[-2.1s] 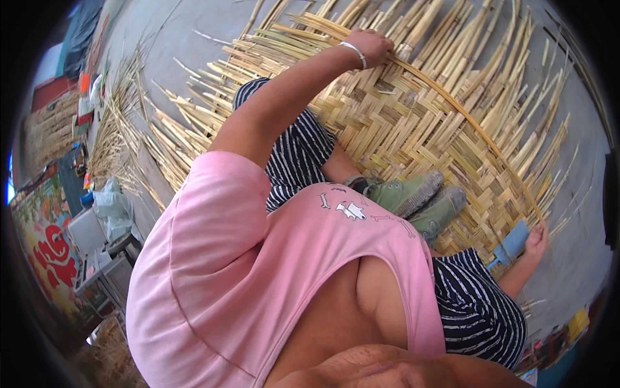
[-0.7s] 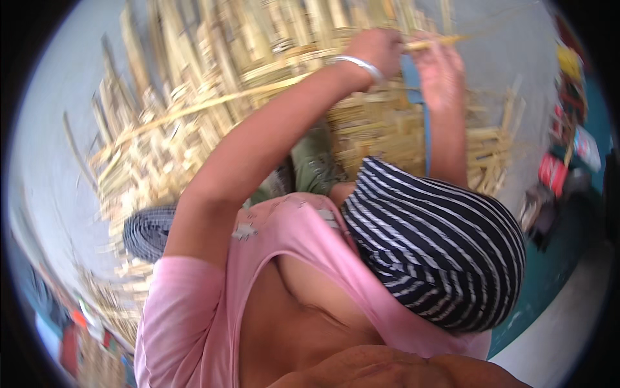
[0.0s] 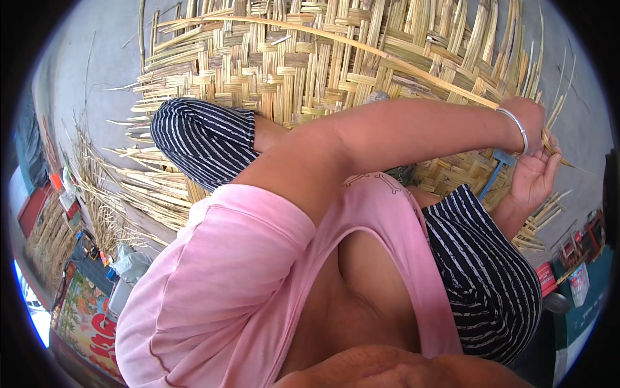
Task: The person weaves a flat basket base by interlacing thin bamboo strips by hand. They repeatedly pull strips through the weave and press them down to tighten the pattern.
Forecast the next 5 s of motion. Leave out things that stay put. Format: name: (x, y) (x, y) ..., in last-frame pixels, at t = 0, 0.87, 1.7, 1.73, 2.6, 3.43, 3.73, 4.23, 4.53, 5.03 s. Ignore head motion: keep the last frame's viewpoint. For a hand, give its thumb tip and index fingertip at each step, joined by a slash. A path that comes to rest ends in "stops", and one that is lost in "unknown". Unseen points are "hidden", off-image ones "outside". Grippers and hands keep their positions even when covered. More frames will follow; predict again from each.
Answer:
long flat bamboo strip: (373, 50) (413, 47) (448, 68) (449, 67) (402, 5) hidden hidden hidden hidden hidden
tapered bamboo strip: hidden hidden (443, 55) (445, 54) (390, 9) (360, 22) (356, 27) (379, 32) (371, 30) (393, 33)
left hand: (537, 144)/(531, 129) (445, 64)/(445, 60) (459, 70)/(438, 71) (459, 71)/(438, 72) (407, 5)/(412, 1) outside outside outside outside outside
right hand: (558, 156)/(553, 140) (506, 118)/(506, 108) (496, 96)/(492, 90) (496, 95)/(492, 89) (491, 39)/(485, 31) (481, 20)/(482, 23) (472, 25)/(471, 30) (466, 24)/(462, 29) (468, 29)/(460, 29) (467, 38)/(466, 34)

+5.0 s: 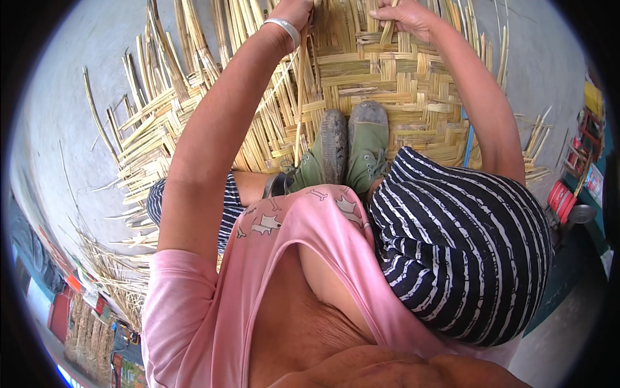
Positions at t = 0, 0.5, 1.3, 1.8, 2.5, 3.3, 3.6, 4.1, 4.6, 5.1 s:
long flat bamboo strip: hidden hidden outside outside (338, 24) (342, 21) (342, 22) (346, 21) (296, 29) (290, 36)
tapered bamboo strip: (303, 48) (306, 41) (313, 33) (281, 29) (184, 86) (200, 72) (210, 60) (210, 62) (194, 78) (195, 79)
left hand: outside (293, 2)/outside outside (334, 0)/(342, 2) (304, 32)/(289, 37) (303, 32)/(287, 31) (298, 27)/(289, 25) (303, 26)/(290, 25) (312, 26)/(303, 24) (304, 27)/(287, 29)
right hand: (369, 16)/(368, 12) outside outside outside (410, 23)/(406, 23) (413, 22)/(409, 27) (428, 27)/(419, 32) (438, 30)/(433, 36) (421, 16)/(423, 14) (395, 19)/(413, 19)

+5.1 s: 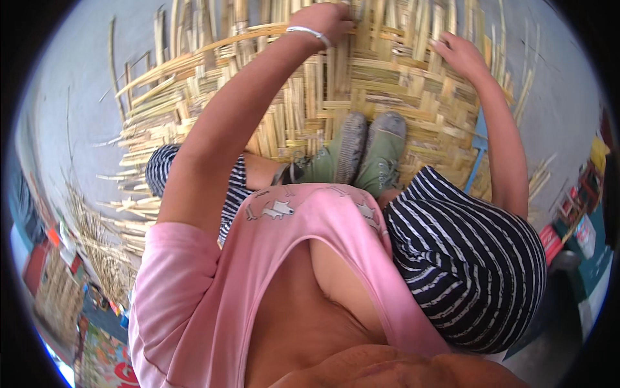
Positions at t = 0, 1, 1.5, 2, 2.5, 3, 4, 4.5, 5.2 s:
long flat bamboo strip: (334, 29) (391, 41) (383, 39) (383, 39) (383, 39) (383, 39) (383, 39) (378, 39) (376, 35)
tapered bamboo strip: (228, 43) (285, 45) stops
left hand: (349, 24)/(332, 22) (436, 64)/(436, 53) (436, 49)/(425, 45) (439, 49)/(427, 45) (435, 48)/(426, 47) (428, 45)/(420, 43) (430, 41)/(423, 39) (435, 46)/(427, 43) (427, 40)/(425, 35)
right hand: (433, 43)/(447, 47) (456, 66)/(457, 59) (462, 51)/(464, 45) (461, 46)/(461, 49) (466, 47)/(474, 38) (453, 39)/(455, 31) (458, 39)/(455, 34) (468, 49)/(467, 43) (470, 59)/(469, 55)

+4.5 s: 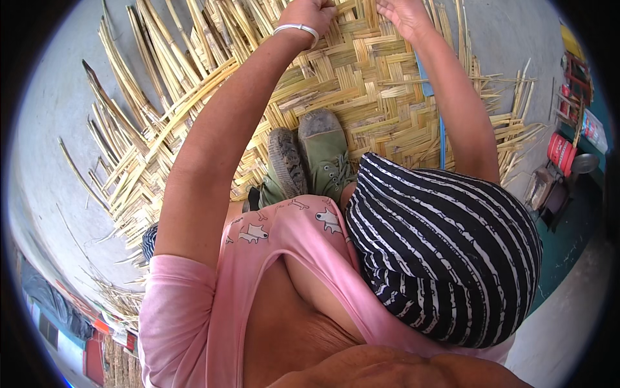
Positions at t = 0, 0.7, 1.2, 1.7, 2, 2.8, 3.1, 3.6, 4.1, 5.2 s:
left hand: (337, 10)/(330, 10) (325, 8)/(323, 4) (332, 35)/(324, 23) (330, 41)/(329, 27) (331, 41)/(330, 18) (388, 25)/(383, 17) (391, 20)/(384, 18) (394, 7)/(387, 7) (385, 3)/(377, 2) (379, 38)/(376, 29)
right hand: outside outside (378, 3)/(390, 2) (390, 15)/(396, 15) (386, 9)/(391, 8) (411, 17)/(415, 19) outside/(409, 4) outside outside (396, 7)/outside

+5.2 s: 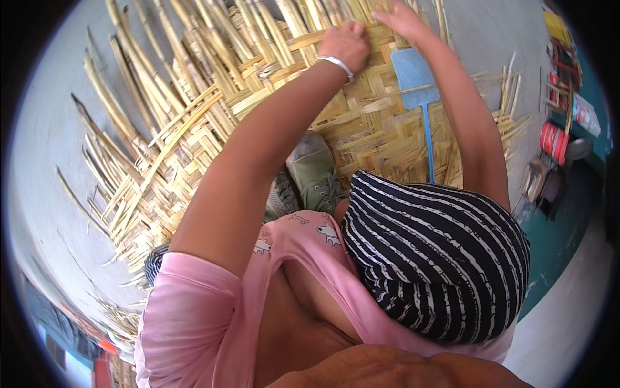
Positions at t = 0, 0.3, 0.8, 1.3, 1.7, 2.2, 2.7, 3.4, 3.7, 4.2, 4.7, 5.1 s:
tapered bamboo strip: (176, 138) (176, 138) (176, 138) (165, 145) (164, 142) (147, 155) (143, 145) (184, 36) (180, 12) (180, 65) (125, 132) (138, 172)
left hand: (362, 51)/(359, 41) (362, 77)/(361, 61) (173, 130)/(180, 121) (166, 138)/(175, 131) (167, 127)/(171, 124) (166, 123)/(171, 120) (164, 128)/(169, 116) (180, 51)/(174, 53) (187, 45)/(179, 50) (166, 82)/(175, 72) (165, 89)/(163, 81) (174, 112)/(172, 109)
right hand: (377, 16)/(373, 4) (353, 17)/outside (315, 27)/(312, 10) (306, 10)/(309, 11) (301, 10)/(302, 11) (299, 16)/outside (216, 95)/(211, 83) (216, 78)/(223, 72) (223, 74)/(229, 69) (208, 82)/(209, 67) (206, 82)/(198, 73) (218, 79)/(207, 73)

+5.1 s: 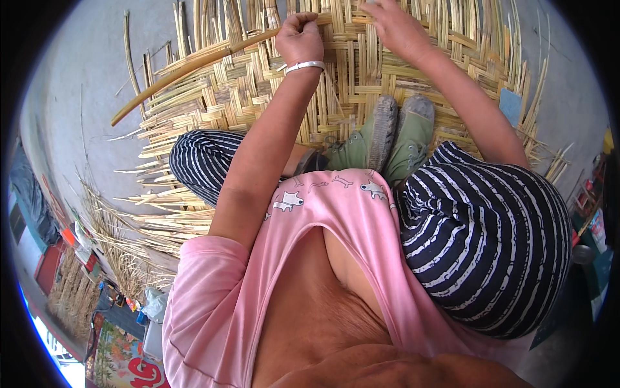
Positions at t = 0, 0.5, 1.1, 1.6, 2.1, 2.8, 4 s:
tapered bamboo strip: (237, 47) (240, 36) (240, 37) (265, 17) outside outside (317, 4)
left hand: (312, 19)/(313, 15) (289, 23)/(285, 12) (250, 37)/(248, 33) (260, 16)/(262, 18) (276, 10)/(270, 5) (281, 1)/(276, 3) outside
right hand: (373, 20)/(364, 10) (368, 24)/(355, 15) (320, 20)/(318, 12) (318, 19)/(321, 16) (318, 13)/(325, 7) (322, 14)/(328, 5) (324, 15)/(332, 18)

